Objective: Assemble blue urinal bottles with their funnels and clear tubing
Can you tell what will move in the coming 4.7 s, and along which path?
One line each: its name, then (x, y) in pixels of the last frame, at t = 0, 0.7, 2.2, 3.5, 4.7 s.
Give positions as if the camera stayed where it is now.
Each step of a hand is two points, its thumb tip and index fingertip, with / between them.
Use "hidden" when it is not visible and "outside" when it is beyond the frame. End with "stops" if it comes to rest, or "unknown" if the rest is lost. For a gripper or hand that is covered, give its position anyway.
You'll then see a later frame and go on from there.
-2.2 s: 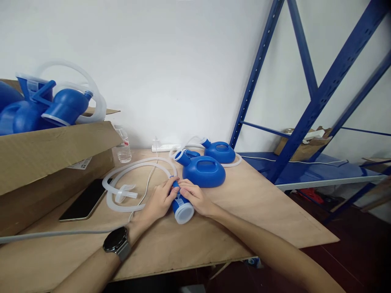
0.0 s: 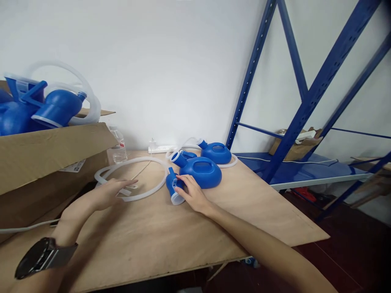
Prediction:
clear tubing with connector cap: (126, 179) (123, 173) (140, 165) (135, 162) (135, 167)
blue urinal bottle: (200, 173) (200, 173) (193, 175) (194, 178) (195, 180)
left hand: (123, 196)/(135, 179) (131, 177)/(130, 162) (174, 169)/(172, 152) (182, 155)/(176, 160) (183, 161)/(178, 161)
right hand: (175, 188)/(174, 176) (175, 196)/(171, 177) (198, 167)/(197, 158) (200, 168)/(197, 159) (195, 174)/(183, 166)

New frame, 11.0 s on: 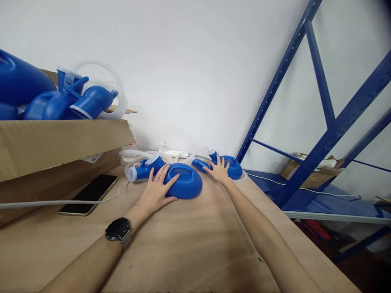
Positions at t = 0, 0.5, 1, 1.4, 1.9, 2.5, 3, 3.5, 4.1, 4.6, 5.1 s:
blue urinal bottle: (181, 181) (181, 178) (177, 172) (182, 171) stops
blue urinal bottle: (229, 167) (240, 171) (238, 170) (238, 170) (238, 170) (238, 170) (238, 170) (238, 170) (238, 170) (233, 169) hidden
blue funnel with handle: (200, 165) (214, 171) (208, 205) (197, 194) (201, 195) (202, 195) (206, 192) (206, 197) (203, 196) (199, 193) (199, 196)
clear tubing with connector cap: (244, 178) (264, 192) (264, 205) (260, 201) (269, 197) stops
white plastic ring: hidden hidden (192, 202) (185, 192) (187, 191) (189, 194) (192, 189) (190, 195) (176, 189) (158, 187) (158, 187)
translucent lid with strap: hidden hidden (190, 202) (183, 193) (184, 191) (183, 193) hidden hidden hidden (155, 195) (155, 195)
left hand: (175, 195)/(179, 174) (175, 192)/(174, 171) (175, 182)/(178, 168) (188, 198)/(188, 181) (191, 194)/(190, 184) (187, 189)/(185, 198) (184, 199)/(190, 184) (196, 203)/(188, 207) (182, 186)/(179, 183) (186, 201)/(192, 186) (188, 201)/(193, 186)
right hand: (203, 167)/(207, 161) (233, 182)/(234, 184) (239, 206)/(237, 210) (219, 194)/(219, 198) (192, 207)/(201, 178) (201, 203)/(200, 182) (200, 199)/(207, 178) (198, 207)/(202, 181) (202, 204)/(205, 180) (228, 164)/(237, 156) unknown

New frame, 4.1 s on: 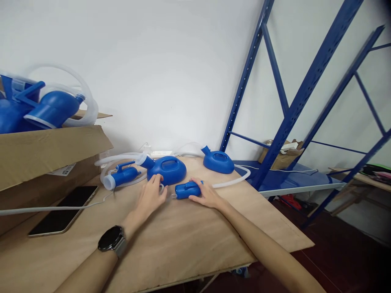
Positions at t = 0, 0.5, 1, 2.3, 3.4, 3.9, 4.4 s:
blue urinal bottle: (218, 162) (216, 161) hidden (212, 173) (214, 179) stops
clear tubing with connector cap: (238, 180) (238, 180) (238, 180) (221, 199) stops
white plastic ring: (162, 189) (144, 190) stops
left hand: (167, 185)/(164, 183) (173, 199)/(177, 183) stops
right hand: (189, 198)/(190, 176) (211, 158)/(218, 149) unknown

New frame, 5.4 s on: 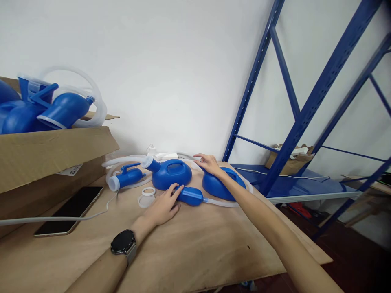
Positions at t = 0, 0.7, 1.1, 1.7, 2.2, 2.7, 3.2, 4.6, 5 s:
blue funnel with handle: (191, 196) (191, 197) (188, 193) (183, 198) (192, 189) (187, 196) (186, 202) stops
clear tubing with connector cap: (230, 204) (249, 201) stops
white plastic ring: (148, 192) (148, 192) (148, 192) (148, 190) (147, 187) (174, 191) (174, 199) stops
translucent lid with strap: (145, 201) (145, 201) (145, 201) (145, 201) (145, 201) (145, 201) (145, 201) (167, 191) (172, 197)
left hand: (178, 203)/(184, 185) (178, 199)/(183, 186) (162, 200)/(161, 191) (150, 191)/(152, 187) (154, 187)/(152, 180) (181, 195)/(178, 182) (182, 207)/(181, 184) (173, 193)/(167, 183) (173, 191)/(174, 189)
right hand: (195, 160)/(193, 156) (188, 185)/(184, 177) (186, 199)/(188, 183) (182, 213)/(182, 187) (194, 196)/(192, 183) (188, 205)/(186, 187) (185, 207)/(181, 193) (191, 201)/(187, 189) (188, 203)/(183, 192)

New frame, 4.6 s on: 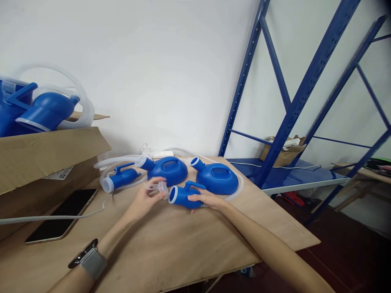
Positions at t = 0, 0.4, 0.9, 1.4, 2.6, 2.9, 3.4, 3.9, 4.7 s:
blue funnel with handle: (186, 197) (184, 198) (183, 196) (183, 205) (183, 202) (179, 207) stops
white plastic ring: (173, 195) (171, 196) (171, 192) (169, 204) (169, 202) (166, 209) (166, 213) (166, 214) (172, 217)
translucent lid with strap: (162, 190) (168, 194) (167, 192) (166, 204) (166, 202) (162, 209) (163, 214) (162, 215) (168, 217)
left hand: (167, 191)/(162, 181) (168, 189)/(169, 187) (174, 198)/(171, 183) (175, 207)/(172, 187) (171, 194)/(176, 185) (171, 186)/(169, 195) (178, 193)/(172, 203) (177, 196)/(176, 202) (176, 197)/(176, 204)
right hand: (186, 197)/(183, 186) (183, 200)/(179, 189) (183, 196)/(181, 186) (179, 205)/(175, 193) (179, 204)/(173, 192) (179, 210)/(172, 195) (179, 211)/(173, 199) (178, 201)/(176, 197) (176, 199)/(179, 193)

